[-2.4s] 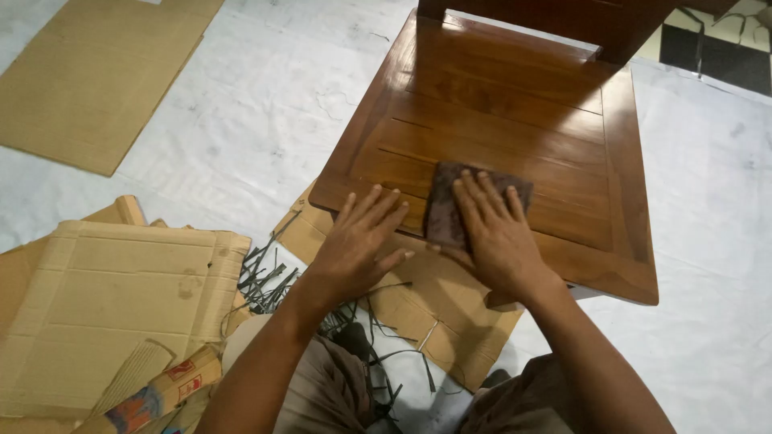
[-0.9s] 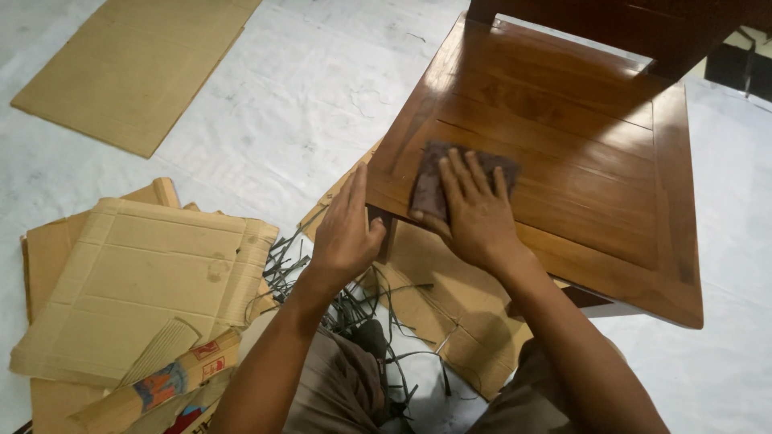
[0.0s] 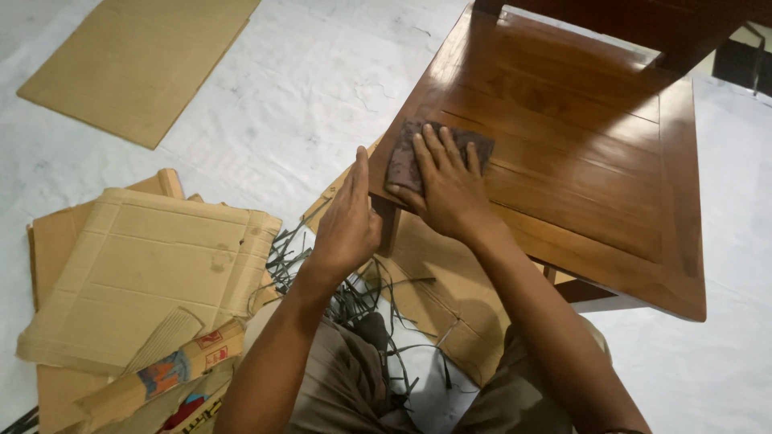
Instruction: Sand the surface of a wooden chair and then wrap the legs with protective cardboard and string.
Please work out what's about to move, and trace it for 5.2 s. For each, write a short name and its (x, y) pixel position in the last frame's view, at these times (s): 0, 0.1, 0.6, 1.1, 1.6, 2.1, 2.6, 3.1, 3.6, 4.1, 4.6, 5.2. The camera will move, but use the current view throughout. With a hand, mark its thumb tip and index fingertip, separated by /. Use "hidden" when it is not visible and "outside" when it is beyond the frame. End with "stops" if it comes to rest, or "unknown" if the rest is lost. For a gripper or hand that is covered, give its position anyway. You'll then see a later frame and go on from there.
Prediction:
dark purple-brown sanding cloth: (438, 162) (423, 171) (485, 145) (567, 198) (629, 215) (642, 211) (651, 199) (644, 192) (611, 204) (561, 198) (524, 183) (486, 152)
left hand: (366, 214)/(358, 150) (365, 215)/(361, 150) (415, 202)/(416, 160) (501, 237)/(492, 193) (529, 250)/(528, 205) (541, 243)/(542, 206) (542, 223)/(549, 194) (539, 228)/(548, 197) (476, 198)/(484, 174) (475, 202)/(483, 179) (466, 192)/(471, 167) (451, 166)/(446, 130)
right hand: (396, 193)/(416, 138) (393, 207)/(401, 144) (444, 170)/(463, 121) (532, 222)/(551, 172) (595, 241)/(611, 189) (598, 231)/(624, 182) (601, 212)/(635, 170) (592, 206)/(625, 161) (566, 234)/(590, 176) (523, 232)/(539, 172) (491, 218)/(502, 163) (460, 190)/(463, 132)

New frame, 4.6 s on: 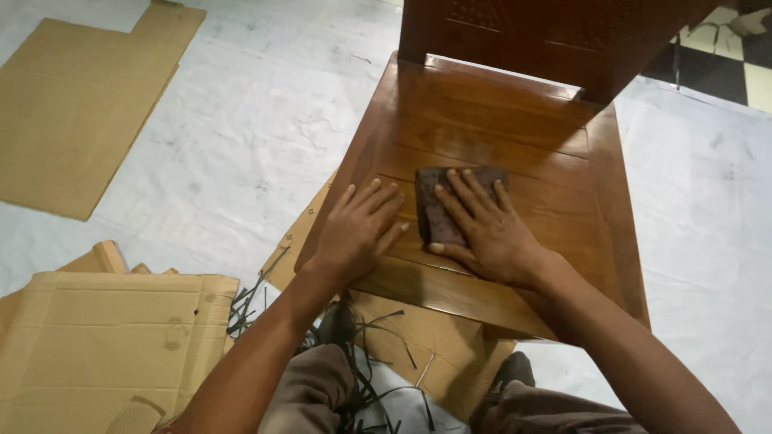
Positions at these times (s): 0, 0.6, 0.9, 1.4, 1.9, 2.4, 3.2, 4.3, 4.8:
dark purple-brown sanding cloth: (462, 210) (420, 182) (369, 184) (401, 175) (421, 158) (397, 144) (457, 149) (550, 160) (580, 154)
left hand: (404, 227)/(406, 200) (382, 205)/(372, 168) (393, 210)/(363, 164) (395, 195)/(373, 151) (400, 200)/(381, 153) (401, 197)/(376, 150) (400, 199)/(380, 160) (390, 204)/(378, 170) (454, 178)/(454, 147)
right hand: (435, 249)/(438, 190) (400, 223)/(394, 165) (372, 228)/(351, 180) (386, 214)/(376, 158) (400, 194)/(400, 141) (379, 175)/(377, 130) (425, 174)/(435, 134) (513, 176)/(532, 139) (535, 155)/(571, 130)

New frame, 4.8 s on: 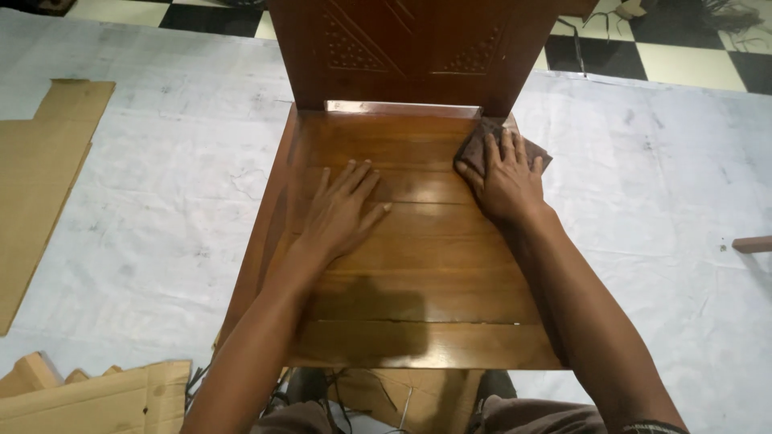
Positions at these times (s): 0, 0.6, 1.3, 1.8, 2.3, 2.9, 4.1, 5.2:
dark purple-brown sanding cloth: (501, 157) (473, 135) (353, 139) (337, 150) (485, 166) (474, 269) (475, 290) (516, 149)
left hand: (385, 205)/(379, 173) (384, 206)/(379, 174) (352, 168)/(336, 163) (348, 162)/(336, 168) (374, 197)/(363, 184) (380, 224)/(379, 205) (400, 311)/(397, 283) (435, 171)/(433, 162)
right hand: (459, 165)/(488, 134) (432, 147)/(457, 118) (346, 171)/(331, 132) (332, 187)/(313, 149) (455, 189)/(467, 150) (446, 309)/(449, 248) (457, 336)/(448, 273) (524, 171)/(512, 144)

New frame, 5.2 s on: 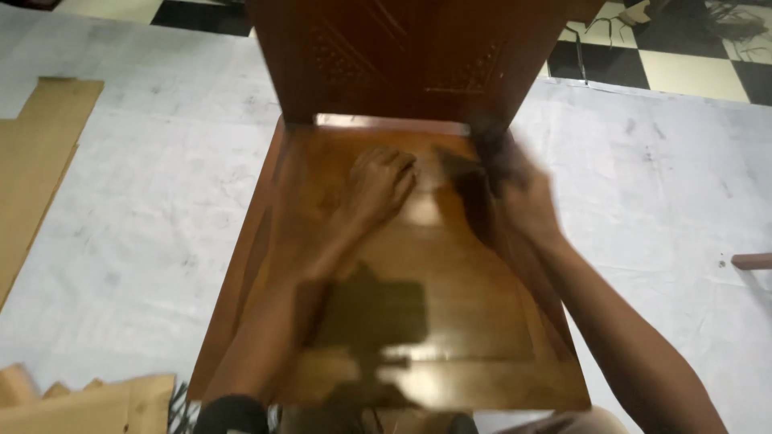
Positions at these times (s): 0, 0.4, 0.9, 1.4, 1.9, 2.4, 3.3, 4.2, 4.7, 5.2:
dark purple-brown sanding cloth: (492, 151) (506, 87) (493, 116) (434, 141) (390, 140) (342, 122) (403, 76) (533, 54) (544, 23) (477, 26)
left hand: (413, 172)/(412, 163) (416, 177)/(411, 167) (399, 188)/(395, 165) (398, 201)/(390, 181) (401, 203)/(390, 185) (411, 200)/(396, 184) (409, 201)/(393, 175) (400, 198)/(389, 175) (402, 198)/(391, 175) (408, 202)/(393, 177)
right hand: (500, 174)/(488, 146) (469, 107)/(477, 68) (462, 134)/(463, 97) (414, 166)/(407, 130) (386, 171)/(363, 143) (336, 173)/(316, 121) (371, 109)/(365, 63) (488, 80)/(531, 38) (497, 47)/(538, 4) (417, 66)/(452, 3)

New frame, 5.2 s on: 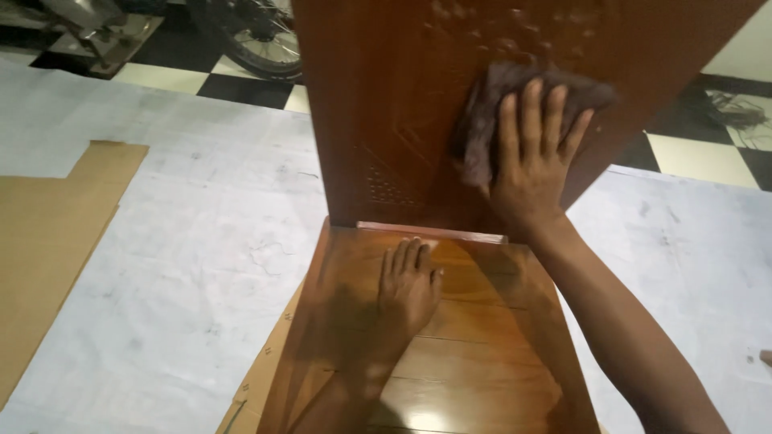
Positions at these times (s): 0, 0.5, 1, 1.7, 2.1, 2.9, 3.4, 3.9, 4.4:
dark purple-brown sanding cloth: (528, 118) (473, 135) (379, 148) (413, 115) (553, 123) (552, 154) (520, 110) (418, 84) (338, 44)
left hand: (443, 274)/(427, 247) (439, 278)/(424, 252) (382, 248)/(366, 234) (387, 247)/(370, 236) (394, 250)/(382, 234) (390, 249)/(386, 238) (394, 252)/(391, 237) (406, 262)/(393, 243) (399, 262)/(390, 246)
right hand: (464, 150)/(504, 96) (434, 160)/(435, 113) (370, 167)/(348, 136) (383, 143)/(367, 98) (505, 144)/(538, 103) (505, 168)/(539, 133) (465, 130)/(489, 87) (349, 155)/(378, 61) (287, 97)/(285, 29)

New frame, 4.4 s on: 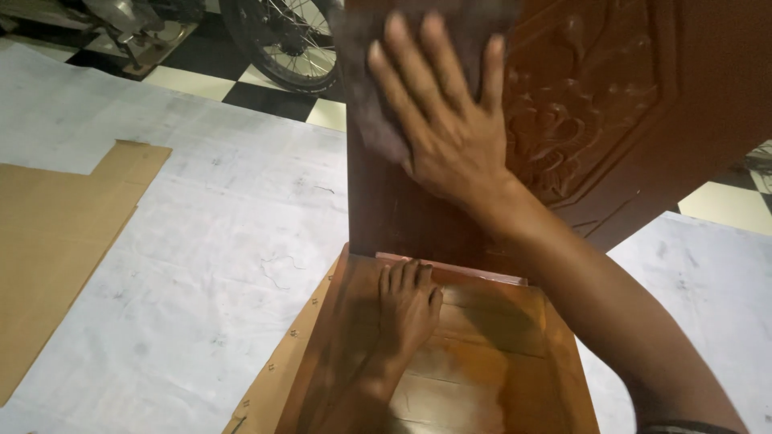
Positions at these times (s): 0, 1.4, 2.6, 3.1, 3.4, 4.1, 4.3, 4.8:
dark purple-brown sanding cloth: (420, 66) hidden (740, 109) (579, 263) (524, 309) (484, 293) (560, 316) (513, 371)
left hand: (435, 286)/(427, 268) (431, 285)/(426, 261) (437, 287)/(432, 264) (436, 288)/(429, 263) (437, 281)/(430, 258) (441, 265)/(436, 264) (444, 264)/(439, 264) (443, 276)/(441, 271)

